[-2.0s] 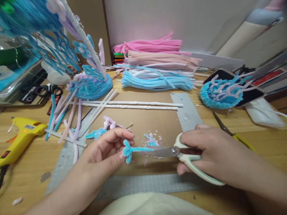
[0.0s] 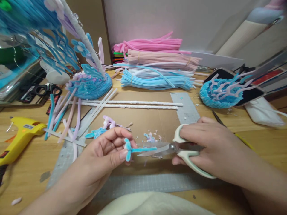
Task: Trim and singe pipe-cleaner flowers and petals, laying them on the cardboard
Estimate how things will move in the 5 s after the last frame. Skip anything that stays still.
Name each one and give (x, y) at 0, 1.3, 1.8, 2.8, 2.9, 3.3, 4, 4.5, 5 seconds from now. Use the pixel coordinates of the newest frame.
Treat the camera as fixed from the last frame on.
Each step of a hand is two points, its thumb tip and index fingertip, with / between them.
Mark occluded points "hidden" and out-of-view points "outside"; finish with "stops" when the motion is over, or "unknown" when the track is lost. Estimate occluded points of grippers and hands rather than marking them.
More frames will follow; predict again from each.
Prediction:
scissors with pale green handles: (173, 148) (174, 149) (174, 148) (172, 148) (172, 150) (173, 153) (174, 156) (174, 156) (175, 153)
blue pipe-cleaner flower with stem: (132, 150) (131, 150) (131, 148) (130, 148) (130, 150) (132, 152) (133, 154) (132, 155) (126, 144)
left hand: (135, 150)/(132, 138) (133, 151)/(129, 144) (135, 150)/(130, 142) (130, 151)/(131, 141) (130, 152)/(131, 142) (132, 154)/(132, 145) (134, 155)/(133, 148) (132, 154)/(134, 145) (125, 147)/(129, 139)
right hand: (172, 156)/(188, 152) (172, 157)/(193, 156) (174, 157)/(192, 158) (170, 162)/(190, 156) (170, 164)/(191, 156) (170, 169)/(192, 162) (171, 170)/(191, 168) (171, 169)/(191, 169) (171, 161)/(194, 160)

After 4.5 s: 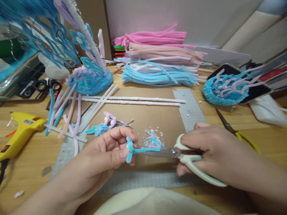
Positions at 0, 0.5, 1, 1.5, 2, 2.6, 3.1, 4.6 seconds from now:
scissors with pale green handles: (176, 153) (176, 150) (178, 142) (177, 142) (173, 150) (174, 151) (178, 139) (176, 142)
blue pipe-cleaner flower with stem: (133, 150) (127, 140) (126, 136) (125, 146) (125, 153) (124, 153) (123, 148) (128, 140)
left hand: (134, 150)/(135, 141) (126, 142)/(130, 135) (125, 138)/(127, 132) (123, 142)/(130, 141) (124, 152)/(130, 136) (122, 152)/(129, 141) (121, 147)/(125, 148) (127, 140)/(130, 134)
right hand: (172, 165)/(192, 166) (173, 158)/(195, 156) (178, 152)/(194, 146) (175, 158)/(194, 149) (170, 169)/(191, 157) (171, 170)/(194, 159) (172, 154)/(195, 153) (173, 152)/(196, 152)

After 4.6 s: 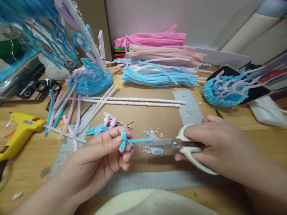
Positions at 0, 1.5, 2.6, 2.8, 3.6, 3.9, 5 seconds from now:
scissors with pale green handles: (176, 143) (172, 152) (174, 145) (174, 149) (173, 152) (174, 150) (176, 146)
blue pipe-cleaner flower with stem: (127, 141) (123, 156) (126, 157) (126, 160) (124, 159) (124, 156) (126, 152)
left hand: (126, 141)/(130, 136) (121, 160)/(127, 149) (132, 156)/(130, 157) (133, 160)/(130, 161) (130, 157)/(131, 153) (130, 155)/(131, 150) (126, 151)/(128, 150)
right hand: (173, 153)/(196, 153) (171, 168)/(189, 158) (172, 152)/(189, 148) (174, 153)/(190, 152) (172, 158)/(190, 158) (171, 159)/(192, 158) (173, 151)/(192, 152)

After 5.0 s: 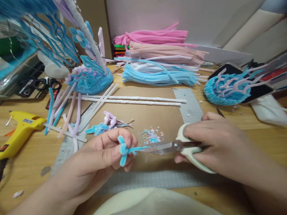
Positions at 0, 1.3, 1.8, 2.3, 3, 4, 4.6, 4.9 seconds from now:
scissors with pale green handles: (177, 145) (188, 141) (178, 150) (176, 153) (176, 155) (181, 149) (178, 146) (177, 147)
blue pipe-cleaner flower with stem: (127, 150) (131, 153) (133, 157) (133, 159) (134, 160) (132, 159) (131, 151) (132, 152)
left hand: (127, 150)/(128, 149) (131, 150)/(132, 139) (137, 154)/(134, 139) (134, 156)/(138, 138) (137, 158)/(136, 140) (134, 159)/(136, 140) (130, 151)/(133, 146) (133, 150)/(136, 146)
right hand: (174, 150)/(193, 151) (182, 155)/(208, 150) (176, 157)/(196, 153) (173, 165)/(193, 157) (172, 168)/(193, 159) (178, 155)/(199, 157) (182, 142)/(199, 150) (182, 142)/(196, 149)

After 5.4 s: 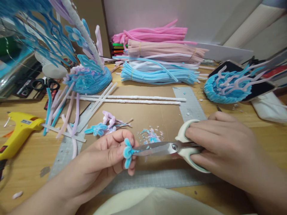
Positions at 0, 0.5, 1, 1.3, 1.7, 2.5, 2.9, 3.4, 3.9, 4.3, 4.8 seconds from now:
scissors with pale green handles: (175, 147) (175, 146) (175, 147) (175, 147) (179, 146) (179, 133) (184, 136) (180, 143) (179, 145) (178, 145) (181, 138)
blue pipe-cleaner flower with stem: (130, 152) (130, 151) (129, 152) (128, 152) (127, 155) (123, 148) (120, 153) (119, 159) (120, 154) (123, 151) (120, 152)
left hand: (130, 150)/(135, 146) (130, 148)/(133, 146) (130, 147)/(135, 146) (129, 149)/(135, 147) (128, 151)/(132, 151) (128, 153)/(130, 147) (122, 157)/(128, 161) (117, 168)/(125, 171) (123, 158)/(125, 162) (137, 150)/(134, 153) (134, 146)/(131, 155)
right hand: (182, 140)/(196, 149) (187, 139)/(197, 149) (183, 140)/(198, 152) (180, 141)/(197, 152) (172, 157)/(194, 156) (175, 145)/(194, 144) (180, 146)/(204, 144) (179, 147)/(194, 146) (184, 147)/(199, 151) (183, 151)/(195, 152) (178, 144)/(197, 143)

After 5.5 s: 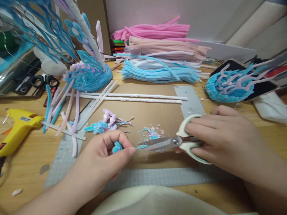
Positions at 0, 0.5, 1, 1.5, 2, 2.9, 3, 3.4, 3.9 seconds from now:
scissors with pale green handles: (176, 141) (176, 140) (176, 140) (174, 142) (175, 143) (176, 143) (176, 143) (182, 135) (181, 144)
blue pipe-cleaner flower with stem: (119, 148) (118, 148) (118, 148) (118, 148) (118, 147) (118, 146) (118, 146) (122, 151) (123, 157)
left hand: (135, 146)/(127, 154) (134, 147)/(125, 155) (134, 146)/(125, 153) (134, 148)/(125, 155) (139, 150)/(128, 154) (139, 148)/(128, 153) (137, 147)/(128, 153) (133, 146)/(132, 154) (128, 148)/(138, 153)
right hand: (184, 134)/(197, 143) (189, 133)/(195, 142) (191, 134)/(194, 140) (190, 134)/(193, 142) (185, 136)/(196, 144) (179, 140)/(198, 148) (181, 140)/(197, 148) (179, 142)/(198, 143) (182, 149)/(200, 146)

